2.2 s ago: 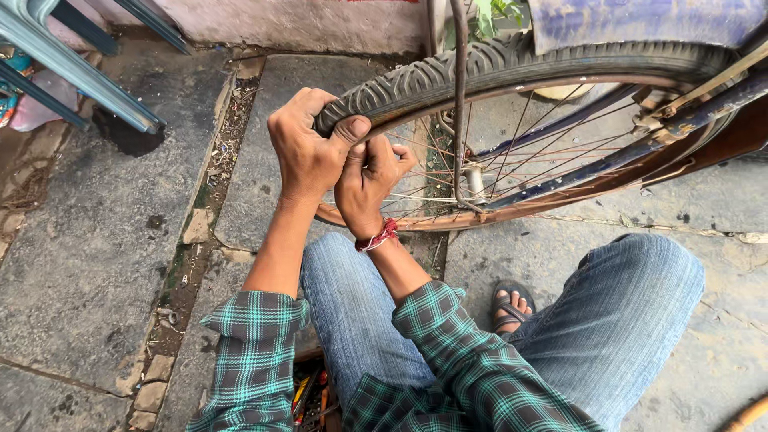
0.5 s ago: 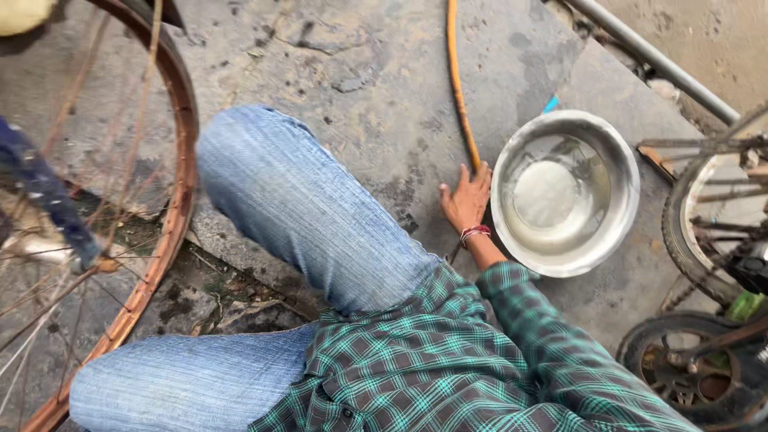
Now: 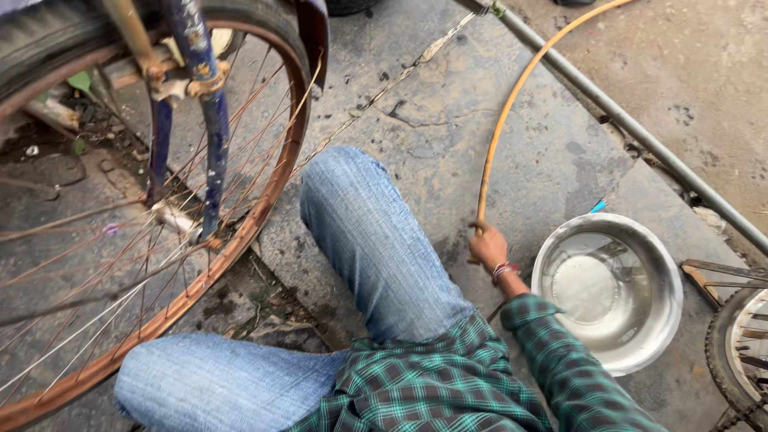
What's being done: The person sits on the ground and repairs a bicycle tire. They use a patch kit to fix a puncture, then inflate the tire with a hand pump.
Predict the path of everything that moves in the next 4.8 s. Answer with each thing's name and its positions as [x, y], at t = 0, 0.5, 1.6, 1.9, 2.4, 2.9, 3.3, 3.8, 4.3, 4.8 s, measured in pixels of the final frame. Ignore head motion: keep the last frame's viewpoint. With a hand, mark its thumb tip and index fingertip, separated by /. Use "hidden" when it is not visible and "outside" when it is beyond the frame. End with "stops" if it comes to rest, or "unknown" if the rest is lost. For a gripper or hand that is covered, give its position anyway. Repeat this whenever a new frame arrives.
bicycle front wheel with rusty rim: hidden hidden [47, 228] [54, 230] [52, 239] [56, 240] [52, 242] [64, 229] [88, 219] [85, 222]
orange air hose with brass nozzle: [498, 126] [540, 69] [187, 392] [196, 388] [192, 394] [181, 414] [175, 424] outside outside outside
right hand: [474, 236]/[471, 223] [471, 139]/[452, 121] [42, 319]/[25, 348] [64, 315]/[43, 341] [50, 320]/[28, 350] [39, 337]/[21, 365] [30, 342]/[6, 369] [22, 353]/[1, 376] [20, 365]/outside [19, 366]/outside

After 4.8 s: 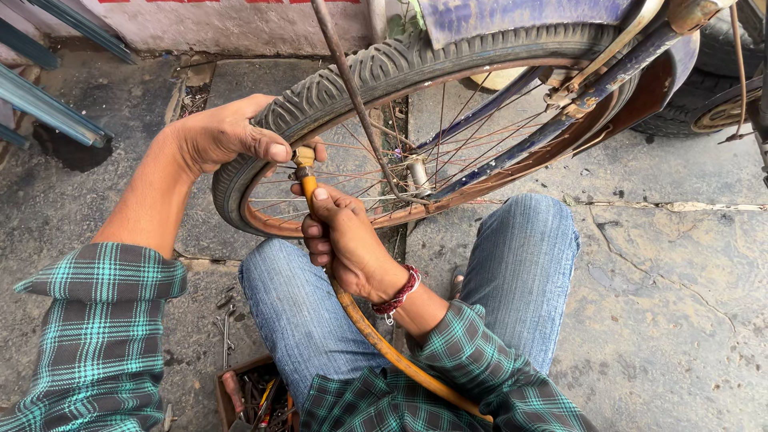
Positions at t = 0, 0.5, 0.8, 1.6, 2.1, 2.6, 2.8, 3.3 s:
bicycle front wheel with rusty rim: [420, 144] [405, 138] [406, 137] [416, 138] [425, 135] [416, 142] stops
orange air hose with brass nozzle: [352, 307] [360, 296] [365, 293] [369, 300] [370, 309] [384, 298] [380, 300] [408, 305]
left hand: [279, 161]/[316, 133] [283, 132]/[286, 81] [311, 128]/[289, 83] [369, 83]/[341, 51] [344, 121]/[306, 65] [236, 204]/[238, 183] [238, 199]/[233, 182] [249, 206]/[247, 195]
right hand: [317, 188]/[294, 190] [337, 182]/[315, 181] [343, 177]/[325, 179] [344, 180]/[340, 192] [340, 190]/[327, 189] [366, 177]/[346, 179] [359, 181]/[340, 183] [388, 185]/[366, 189]

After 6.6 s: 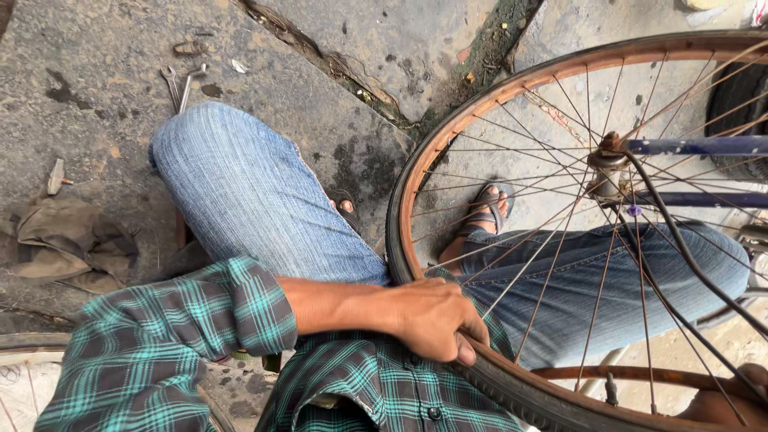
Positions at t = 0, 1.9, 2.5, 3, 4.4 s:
bicycle front wheel with rusty rim: [606, 198] [607, 211] [588, 239] [596, 201] [757, 38]
orange air hose with brass nozzle: hidden hidden [587, 387] [565, 415] [575, 224]
left hand: [469, 363]/[485, 352] [458, 368]/[455, 377] [412, 322]/[418, 318] [386, 275]/[408, 285] outside

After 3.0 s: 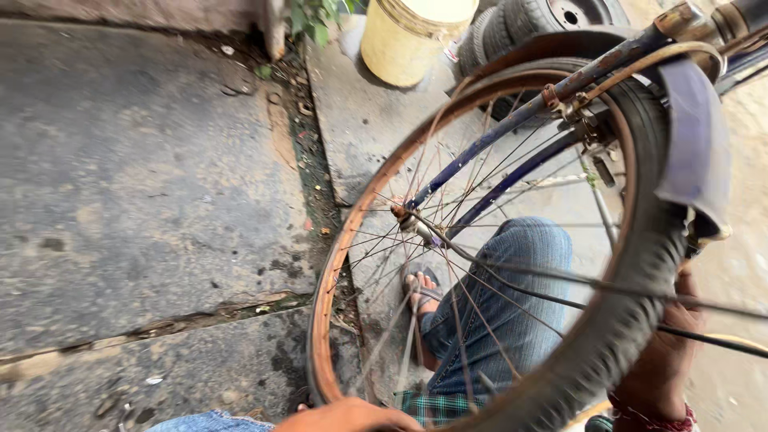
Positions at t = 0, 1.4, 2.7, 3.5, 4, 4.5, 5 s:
bicycle front wheel with rusty rim: [462, 234] [400, 135] [403, 140] [435, 141] [441, 141] stops
orange air hose with brass nozzle: [588, 414] [454, 270] [414, 276] [396, 273] [405, 282] [399, 287] [397, 288]
left hand: [380, 427]/[405, 417] [203, 229]/[151, 202] [188, 258]/[108, 197] [376, 62]/[340, 101] [399, 77]/[343, 121] [408, 84]/[356, 127] [403, 83]/[351, 126]
right hand: [667, 278]/[657, 268] [477, 291]/[451, 285] [404, 240]/[379, 253] [382, 229]/[354, 245] [391, 236]/[359, 253] [386, 240]/[355, 259] [387, 242]/[354, 259]

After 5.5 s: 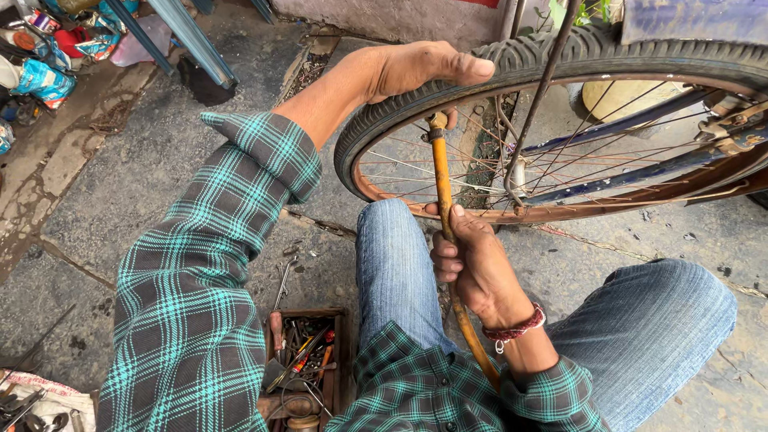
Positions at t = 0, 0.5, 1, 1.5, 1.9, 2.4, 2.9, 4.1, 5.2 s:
bicycle front wheel with rusty rim: [526, 142] [528, 139] [526, 139] [532, 134] [537, 132] [566, 144] [551, 141] [550, 146] [534, 140]
orange air hose with brass nozzle: [450, 246] [451, 247] [457, 248] [464, 235] [462, 253] outside [723, 418] [720, 408] [720, 408]
left hand: [486, 74]/[465, 110] [483, 74]/[472, 100] [483, 82]/[475, 35] [468, 90]/[471, 45] [469, 84]/[474, 48] [456, 130]/[453, 46] [416, 111]/[437, 67] [423, 100]/[436, 84] [400, 100]/[400, 82]
right hand: [456, 208]/[428, 209] [460, 208]/[431, 210] [463, 209]/[441, 210] [464, 226]/[445, 231] [468, 272]/[458, 269] outside outside/[649, 420] outside [404, 163]/[428, 122]

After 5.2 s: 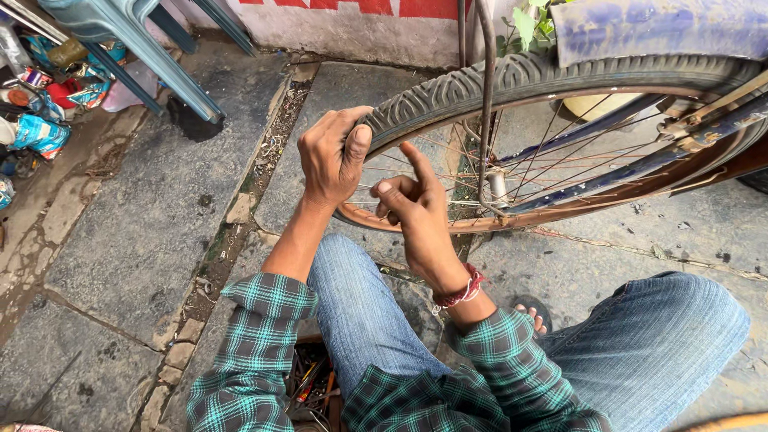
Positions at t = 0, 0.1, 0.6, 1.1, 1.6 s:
right hand: [381, 188]/[402, 143] [384, 184]/[404, 142] [396, 178]/[400, 147] stops

